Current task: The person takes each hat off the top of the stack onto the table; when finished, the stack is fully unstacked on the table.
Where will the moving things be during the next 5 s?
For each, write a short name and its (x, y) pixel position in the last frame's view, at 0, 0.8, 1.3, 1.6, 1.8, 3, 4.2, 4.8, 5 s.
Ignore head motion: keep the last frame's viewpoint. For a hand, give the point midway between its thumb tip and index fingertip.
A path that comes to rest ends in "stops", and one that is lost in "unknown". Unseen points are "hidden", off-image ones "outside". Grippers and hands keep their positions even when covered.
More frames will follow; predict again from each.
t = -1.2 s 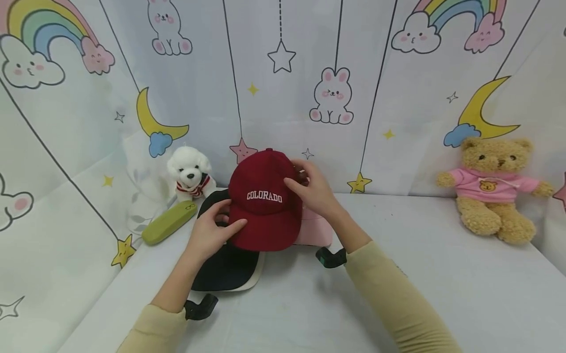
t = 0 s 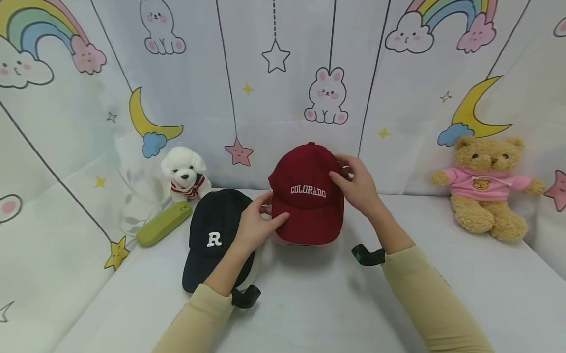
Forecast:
dark red COLORADO baseball cap: (308, 194) (338, 192) (357, 193) (366, 201) (370, 206) (374, 225) stops
left hand: (282, 203) (315, 201) (331, 201) (340, 209) (346, 213) (349, 236) (346, 229) (345, 225) (343, 225)
right hand: (334, 165) (365, 161) (386, 162) (395, 171) (399, 177) (391, 202) (383, 201) (375, 211) (374, 215)

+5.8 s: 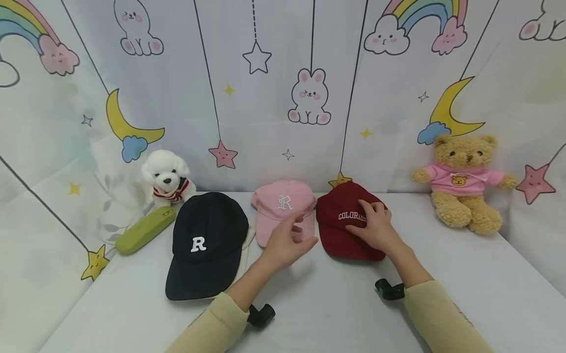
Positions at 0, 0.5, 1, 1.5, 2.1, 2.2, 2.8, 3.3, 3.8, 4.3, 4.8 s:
left hand: (313, 227) (298, 225) (282, 222) (260, 223) (231, 223) (223, 224) (199, 227) (188, 229) (177, 235) (173, 241) (172, 245)

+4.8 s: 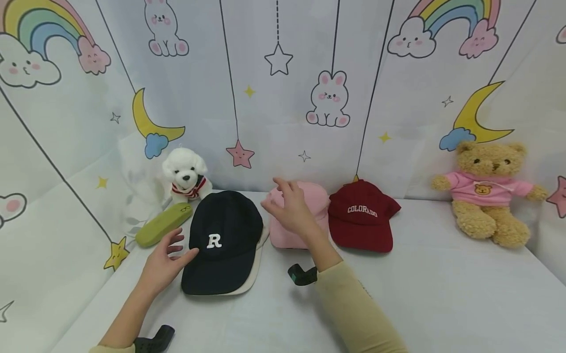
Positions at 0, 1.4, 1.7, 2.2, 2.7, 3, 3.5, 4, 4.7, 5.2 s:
black baseball cap with white R: (221, 242) (221, 242) (220, 243) (220, 243) (221, 243) (221, 242) (221, 240) (222, 237) (224, 234) (229, 232)
left hand: (189, 240) (193, 248) (193, 249) (195, 250) (196, 250) (196, 249) (196, 246) (195, 241) (196, 237) (201, 233)
right hand: (269, 191) (236, 211) (234, 214) (233, 217) (234, 219) (234, 218) (233, 213) (234, 208) (236, 205) (241, 202)

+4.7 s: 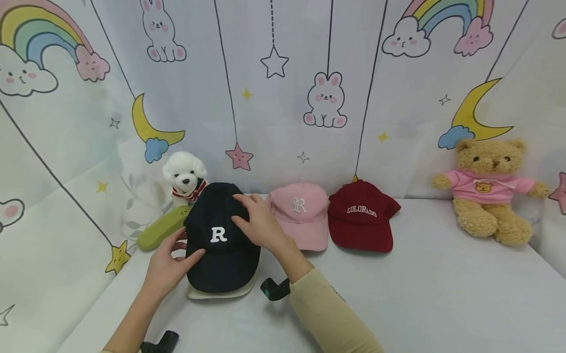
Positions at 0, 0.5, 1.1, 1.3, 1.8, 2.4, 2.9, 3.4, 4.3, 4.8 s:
black baseball cap with white R: (222, 236) (227, 234) (235, 223) (241, 221) (258, 218) (282, 212) (304, 210) (325, 208) (364, 198) (383, 201)
left hand: (195, 239) (200, 235) (209, 224) (214, 222) (234, 218) (257, 212) (278, 208) (298, 213) (333, 201) (352, 209)
right hand: (234, 206) (239, 204) (250, 194) (257, 193) (275, 189) (299, 183) (324, 179) (349, 175) (393, 164) (416, 167)

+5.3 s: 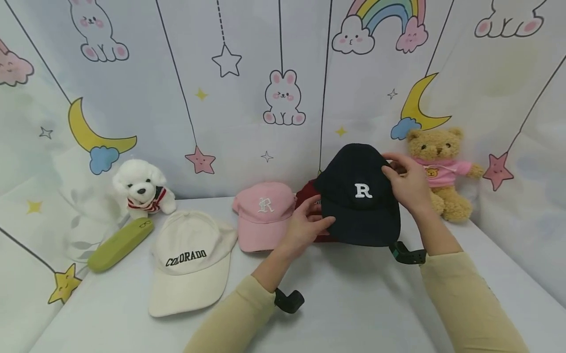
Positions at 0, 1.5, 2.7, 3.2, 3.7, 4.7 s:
black baseball cap with white R: (360, 195) (387, 198) (391, 209) (389, 213) (389, 213) (384, 213)
left hand: (330, 207) (359, 205) (367, 218) (368, 221) (369, 220) (356, 209)
right hand: (386, 160) (416, 166) (414, 181) (408, 186) (408, 185) (397, 197)

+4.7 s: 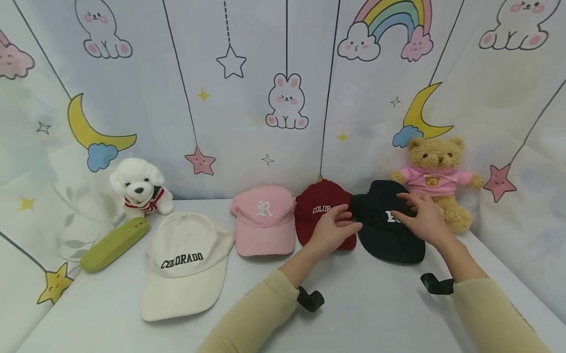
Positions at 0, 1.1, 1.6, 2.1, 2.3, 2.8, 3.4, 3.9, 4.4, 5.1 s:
left hand: (357, 215) (332, 225) (321, 229) (294, 229) (280, 231) (237, 237) (188, 250) (160, 254) (150, 264) (150, 269)
right hand: (398, 205) (385, 219) (384, 218) (365, 205) (348, 202) (304, 196) (256, 197) (229, 200) (215, 206) (205, 220)

